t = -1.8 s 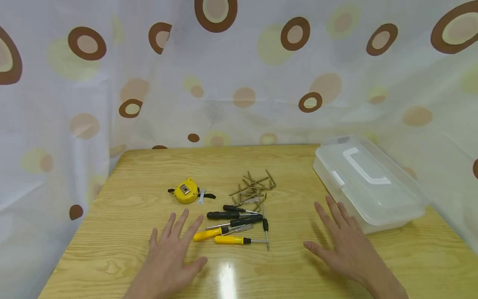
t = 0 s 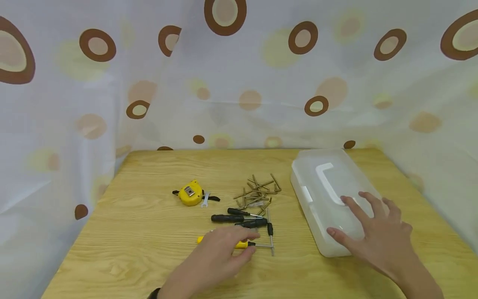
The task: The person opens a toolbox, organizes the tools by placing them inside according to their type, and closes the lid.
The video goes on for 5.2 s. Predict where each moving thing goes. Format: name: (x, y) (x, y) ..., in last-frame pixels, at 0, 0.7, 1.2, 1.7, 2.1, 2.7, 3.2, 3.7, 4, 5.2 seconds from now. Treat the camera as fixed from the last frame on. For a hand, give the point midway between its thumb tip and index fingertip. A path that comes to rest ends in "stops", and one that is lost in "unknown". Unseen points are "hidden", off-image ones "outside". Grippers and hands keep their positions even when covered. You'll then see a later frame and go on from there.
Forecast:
white plastic toolbox with clear lid: (336, 199) (322, 206) (321, 207) (320, 207) (320, 206) (320, 206) (320, 207) (319, 206) (321, 207) (327, 210)
left hand: (261, 236) (290, 197) (294, 201) (297, 202) (292, 195) (286, 192) (284, 209) (285, 223) stops
right hand: (337, 211) (318, 224) (317, 226) (316, 227) (316, 226) (317, 226) (315, 228) (315, 223) (323, 214) unknown

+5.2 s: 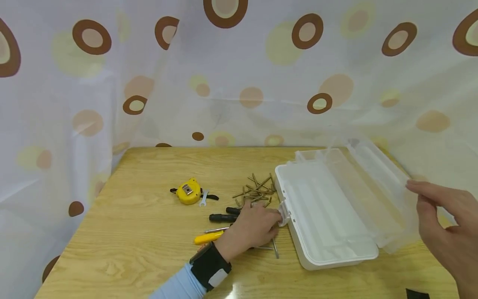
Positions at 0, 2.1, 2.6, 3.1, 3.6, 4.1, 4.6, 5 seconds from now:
white plastic toolbox with clear lid: (329, 212) (327, 212) (333, 204) (335, 201) (338, 198) stops
brass-colored L-shaped hex key: hidden hidden hidden hidden hidden hidden (258, 186) (291, 207)
left hand: (282, 224) (310, 250) (316, 238) (295, 208) (260, 198) (252, 202) (260, 195) (285, 207)

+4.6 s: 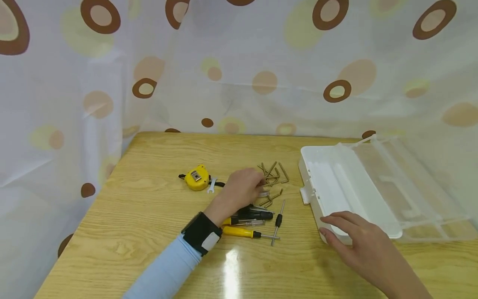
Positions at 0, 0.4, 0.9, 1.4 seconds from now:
brass-colored L-shaped hex key: (267, 177) (301, 200) (310, 222) (314, 214)
left hand: (269, 186) (296, 200) (311, 220) (313, 212)

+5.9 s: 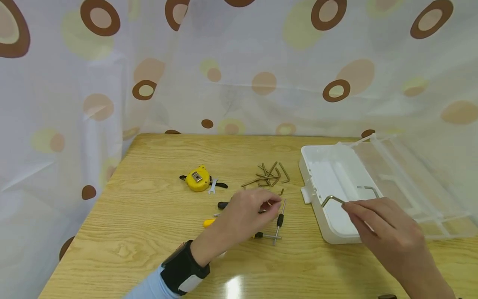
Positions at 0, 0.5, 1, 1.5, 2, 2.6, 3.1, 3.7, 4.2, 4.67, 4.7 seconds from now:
brass-colored L-shaped hex key: (336, 199) (414, 177) (427, 177) (373, 190) (375, 193) (375, 192) (378, 195) stops
brass-colored L-shaped hex key: hidden hidden hidden hidden hidden (255, 195) (256, 187) (300, 215) (306, 221) (323, 199) (327, 196)
left hand: (285, 203) (275, 202) (270, 204) (263, 197) (259, 195) (253, 197) (254, 188) (292, 210) (300, 222) (277, 198) (273, 195)
right hand: (350, 207) (422, 181) (430, 181) (378, 195) (379, 197) (379, 192) (357, 199) (322, 220) (323, 224) (346, 208) (350, 205)

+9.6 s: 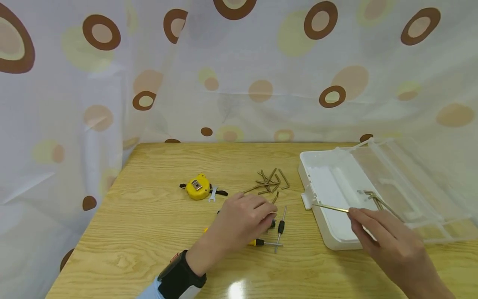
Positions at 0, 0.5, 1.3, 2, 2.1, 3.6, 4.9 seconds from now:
brass-colored L-shaped hex key: (330, 208) (383, 185) (383, 200) (381, 200) (381, 199) (386, 204) (386, 204)
brass-colored L-shaped hex key: (275, 199) (275, 199) (275, 199) (277, 197) (277, 198) (300, 203) (305, 216)
left hand: (279, 210) (260, 202) (277, 211) (273, 205) (273, 205) (298, 205) (306, 220)
right hand: (353, 212) (400, 194) (392, 201) (387, 199) (385, 199) (331, 214) (330, 219)

